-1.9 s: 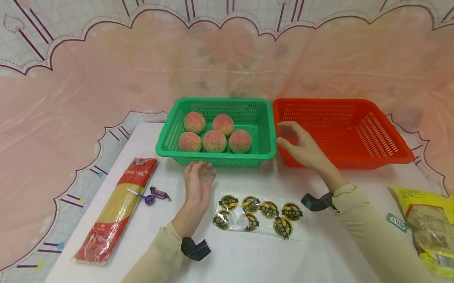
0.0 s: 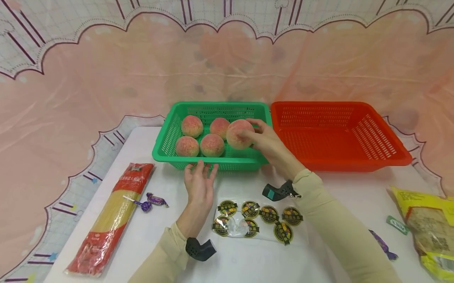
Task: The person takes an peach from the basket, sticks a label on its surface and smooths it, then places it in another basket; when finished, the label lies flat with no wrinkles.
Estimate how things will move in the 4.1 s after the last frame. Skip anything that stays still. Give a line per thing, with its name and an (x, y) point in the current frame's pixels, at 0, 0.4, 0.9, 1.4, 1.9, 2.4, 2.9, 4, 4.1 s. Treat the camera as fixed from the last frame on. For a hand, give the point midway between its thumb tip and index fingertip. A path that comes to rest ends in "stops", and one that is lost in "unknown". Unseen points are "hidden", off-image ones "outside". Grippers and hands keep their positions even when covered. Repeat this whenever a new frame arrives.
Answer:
pink peach: (240, 134) (255, 147) (267, 184) (261, 187) (262, 187) (262, 187) (262, 187) (258, 185) (258, 185)
round black and gold label: (292, 216) (292, 216) (292, 216) (292, 216) (292, 216) (290, 214) (291, 206) (264, 190) (264, 190)
left hand: (195, 160) (195, 159) (194, 159) (191, 157) (194, 157) (210, 167) (231, 173) (258, 182) (258, 182)
right hand: (237, 126) (254, 138) (267, 176) (260, 182) (263, 182) (282, 207) (288, 202) (263, 183) (262, 182)

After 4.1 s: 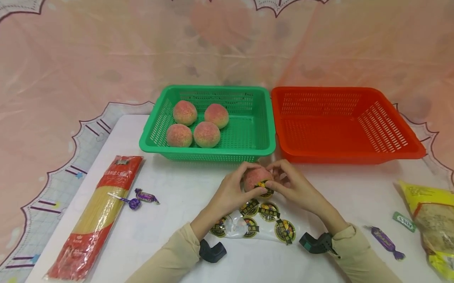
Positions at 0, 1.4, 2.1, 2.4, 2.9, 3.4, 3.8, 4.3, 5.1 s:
pink peach: (258, 182) (258, 182) (258, 182) (267, 180) (291, 134) (307, 103) (301, 107) (298, 113) (295, 120)
round black and gold label: (265, 189) (264, 189) (267, 191) (278, 191) (306, 137) (321, 102) (312, 104) (308, 112) (305, 120)
left hand: (258, 179) (256, 179) (258, 178) (267, 175) (289, 122) (304, 92) (297, 100) (295, 106) (298, 94)
right hand: (262, 179) (263, 182) (307, 160) (357, 155) (373, 151) stops

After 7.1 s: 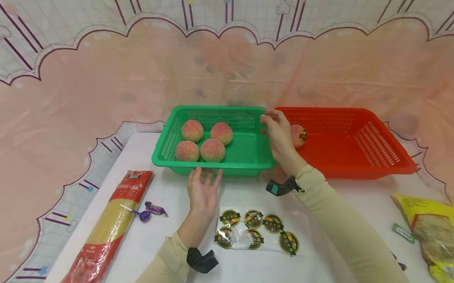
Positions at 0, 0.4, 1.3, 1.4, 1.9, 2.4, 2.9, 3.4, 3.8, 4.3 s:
pink peach: (221, 134) (221, 134) (220, 134) (220, 134) (220, 130) (234, 131) (254, 149) (266, 171) (267, 193) (267, 194)
left hand: (195, 165) (196, 165) (196, 167) (196, 166) (197, 167) (197, 167) (197, 167) (197, 166) (198, 166) (205, 167)
right hand: (259, 113) (236, 111) (214, 125) (214, 125) (214, 119) (228, 120) (251, 136) (265, 161) (265, 183) (265, 185)

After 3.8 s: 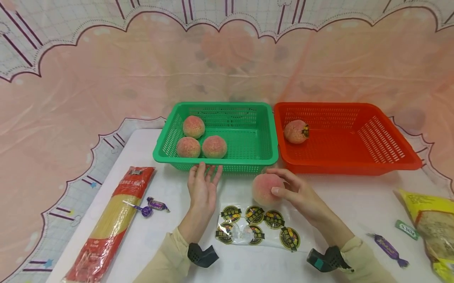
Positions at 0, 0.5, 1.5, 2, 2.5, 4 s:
round black and gold label: (255, 215) (255, 215) (252, 213) (261, 204) (271, 196) (268, 191)
left hand: (198, 162) (206, 164) (247, 208) (258, 200) (270, 186) (264, 189)

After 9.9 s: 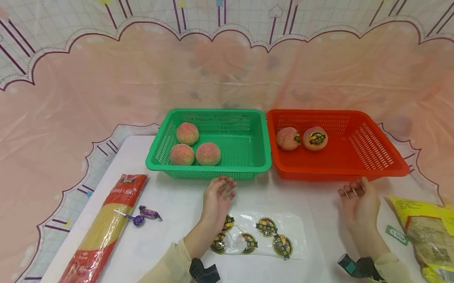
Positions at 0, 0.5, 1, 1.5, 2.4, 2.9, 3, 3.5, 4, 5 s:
pink peach: (208, 154) (208, 154) (208, 154) (208, 154) (208, 153) (218, 147) (221, 148) (249, 157) (264, 178) (260, 195)
left hand: (221, 178) (193, 171) (186, 169) stops
right hand: (357, 176) (303, 146) (232, 133) (208, 140) (202, 144) (212, 137) (216, 137) (247, 147) (264, 171) (261, 189)

